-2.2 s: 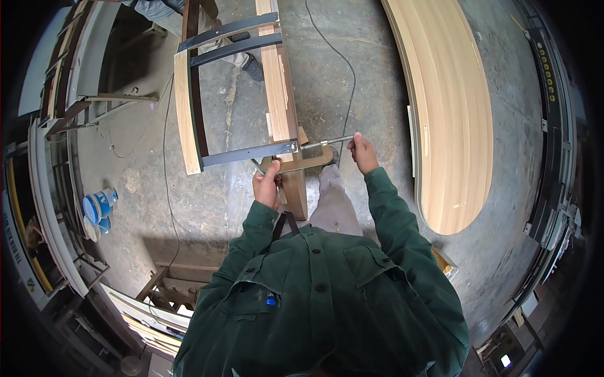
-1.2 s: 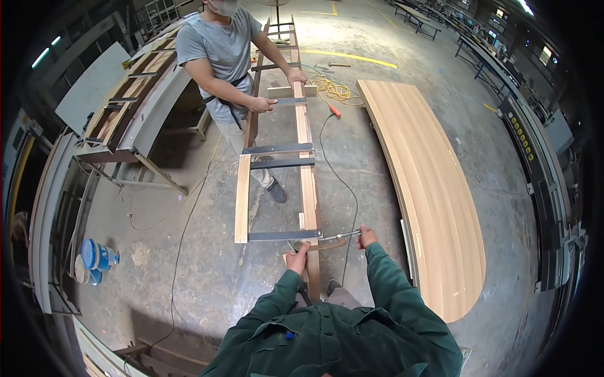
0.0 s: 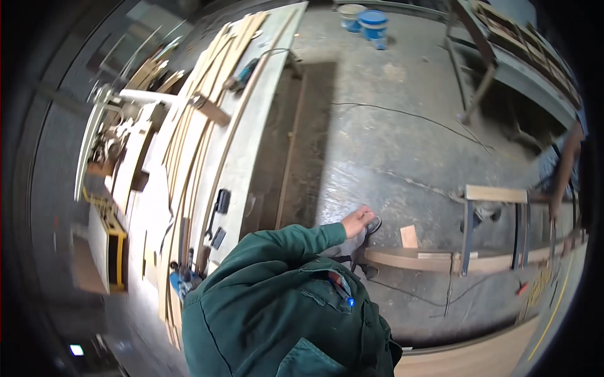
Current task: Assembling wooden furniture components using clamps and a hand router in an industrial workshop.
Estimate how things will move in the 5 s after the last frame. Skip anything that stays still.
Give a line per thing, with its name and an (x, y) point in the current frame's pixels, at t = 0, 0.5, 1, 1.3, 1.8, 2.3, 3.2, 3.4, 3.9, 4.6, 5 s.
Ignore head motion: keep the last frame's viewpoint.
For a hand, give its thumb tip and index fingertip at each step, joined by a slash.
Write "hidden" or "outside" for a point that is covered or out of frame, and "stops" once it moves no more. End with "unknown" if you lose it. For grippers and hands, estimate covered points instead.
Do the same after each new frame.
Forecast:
green pencil: hidden (240, 181) (225, 172) (225, 172) hidden hidden hidden hidden hidden hidden hidden
left hand: (372, 215)/(369, 216) (247, 183)/(242, 180) (229, 222)/(221, 215) (242, 205)/(238, 197) (322, 206)/(328, 200) (351, 199)/(360, 199) (362, 326)/(366, 330) (383, 341)/(388, 343) (469, 348)/(474, 347) (546, 306)/(549, 300) unknown
right hand: (378, 306)/(375, 304) (387, 284)/(388, 284) (367, 237)/(369, 242) (349, 241)/(350, 246) (365, 290)/(366, 290) (342, 276)/(342, 276) (311, 330)/(311, 329) (357, 342)/(357, 342) (397, 368)/(394, 366) (504, 348)/(501, 347) (524, 336)/(520, 336)

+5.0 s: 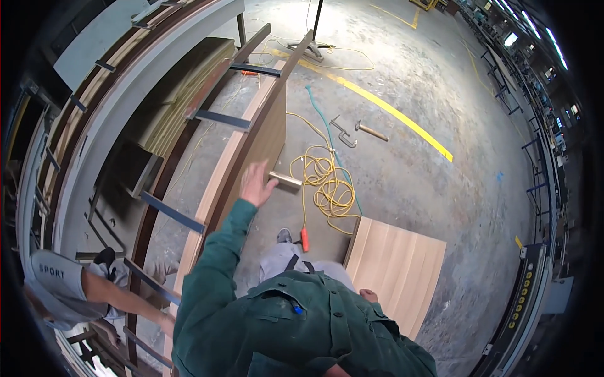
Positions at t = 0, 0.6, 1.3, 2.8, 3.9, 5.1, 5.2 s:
left hand: (275, 182)/(266, 160) (267, 116)/(248, 105) (273, 118)/(254, 109) (282, 109)/(265, 100) (281, 116)/(263, 110) (277, 80)/(285, 92) (277, 80)/(286, 94)
right hand: (361, 290)/(360, 290) (388, 201)/(387, 203) (295, 79)/(273, 71) (299, 68)/(285, 60) (327, 55)/(324, 56) (279, 105)/(275, 109) (278, 107)/(274, 111)

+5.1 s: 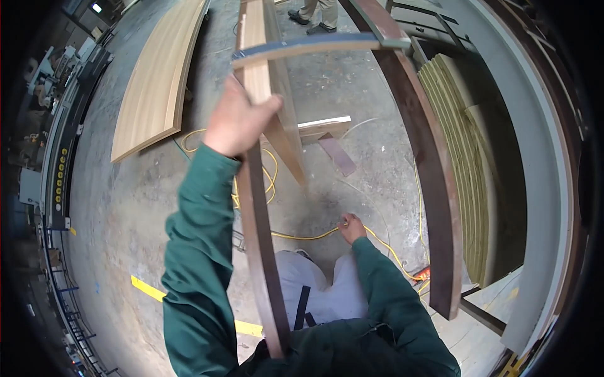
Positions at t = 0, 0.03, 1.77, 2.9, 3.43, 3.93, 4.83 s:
metal C-clamp: (239, 242) (239, 242) (239, 242) (242, 244) (249, 278) (182, 325) (172, 234)
short reddish-brown wooden board: (337, 155) (337, 155) (359, 187) (363, 205) (326, 255) (387, 355) (349, 197)
thin L-shaped metal rod: hidden hidden hidden (256, 279) (238, 325) (197, 327) (33, 280)
left hand: (278, 98)/(245, 85) (277, 97)/(243, 85) (289, 80)/(263, 74) (265, 253)/(261, 257) (250, 284)/(258, 285) (210, 365)/(220, 354) (160, 286)/(168, 278)
right hand: (341, 225)/(344, 218) (340, 223)/(343, 215) (361, 205)/(374, 189) (370, 202)/(380, 190) (353, 245)/(362, 240) (450, 346)/(442, 310) (353, 211)/(355, 202)

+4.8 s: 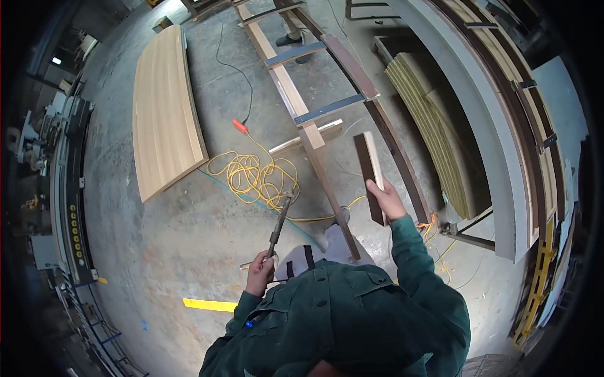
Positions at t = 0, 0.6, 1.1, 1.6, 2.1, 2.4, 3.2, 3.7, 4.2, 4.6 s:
metal C-clamp: (280, 221) (280, 172) (291, 118) (332, 117) (373, 200) (294, 228) (313, 187) (314, 176) (314, 162) (313, 167)
short reddish-brown wooden board: (371, 177) (329, 170) (253, 164) (278, 148) (278, 109) (320, 121) (337, 184) (348, 178) (321, 181) (321, 181)
thin L-shaped metal rod: (249, 264) hidden hidden hidden (258, 144) (243, 208) (281, 184) stops
left hand: (273, 259)/(275, 253) (249, 209)/(260, 203) (244, 162)/(255, 158) (265, 135)/(284, 135) (271, 104)/(292, 109) (327, 117)/(339, 121) (336, 176)/(338, 174) (341, 173)/(343, 172) (334, 159)/(338, 157) (336, 162)/(338, 160)
right hand: (368, 183)/(367, 179) (329, 191)/(327, 168) (289, 161)/(295, 160) (313, 129)/(301, 115) (335, 197)/(334, 188) (274, 230)/(273, 229) (297, 190)/(290, 185) (300, 179)/(295, 173) (296, 166)/(293, 164) (298, 167)/(291, 162)

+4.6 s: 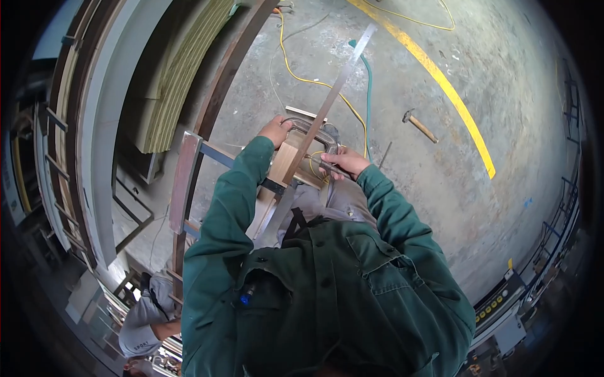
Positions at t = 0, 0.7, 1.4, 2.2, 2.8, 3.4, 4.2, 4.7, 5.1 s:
right hand: (324, 156)/(325, 167) (334, 172)/(339, 160) (306, 157)/(310, 145) (308, 156)/(309, 147) (364, 192)/(357, 175) (362, 185)/(360, 183) (365, 182)/(362, 184) (365, 178)/(361, 189) (366, 176)/(363, 187)

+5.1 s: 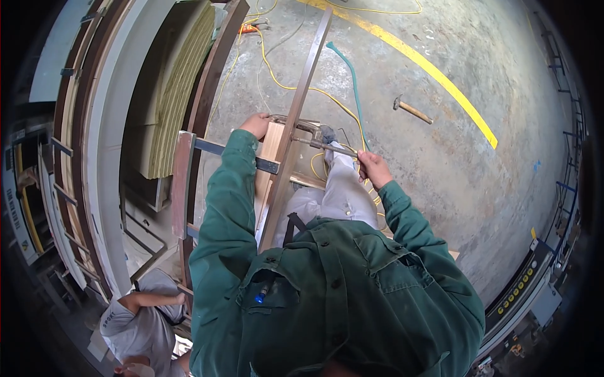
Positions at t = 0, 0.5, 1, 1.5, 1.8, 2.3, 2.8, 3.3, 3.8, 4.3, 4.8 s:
metal C-clamp: (307, 132) (307, 132) (307, 132) (307, 132) (307, 132) (311, 131) (310, 134) (309, 130) (327, 125) stops
thin L-shaped metal rod: hidden (344, 137) (344, 137) (346, 138) (364, 140) (398, 169) (374, 172) (380, 142) (377, 142) (376, 144) (377, 138)
left hand: (273, 118)/(276, 118) (280, 143)/(271, 123) (237, 189)/(217, 173) (227, 205)/(207, 187) (258, 170)/(236, 154) (283, 144)/(272, 124) (287, 141)/(276, 123) (291, 138)/(281, 119) (302, 126)/(294, 119) (303, 130)/(291, 120) (302, 132)/(289, 118)
right hand: (362, 151)/(362, 165) (377, 148)/(371, 156) (349, 146)/(350, 147) (344, 139)/(344, 140) (378, 131)/(374, 130) (385, 166)/(386, 159) (367, 166)/(366, 162) (378, 141)/(363, 154) (380, 121)/(368, 146) (382, 120)/(370, 139) (379, 123)/(373, 130)

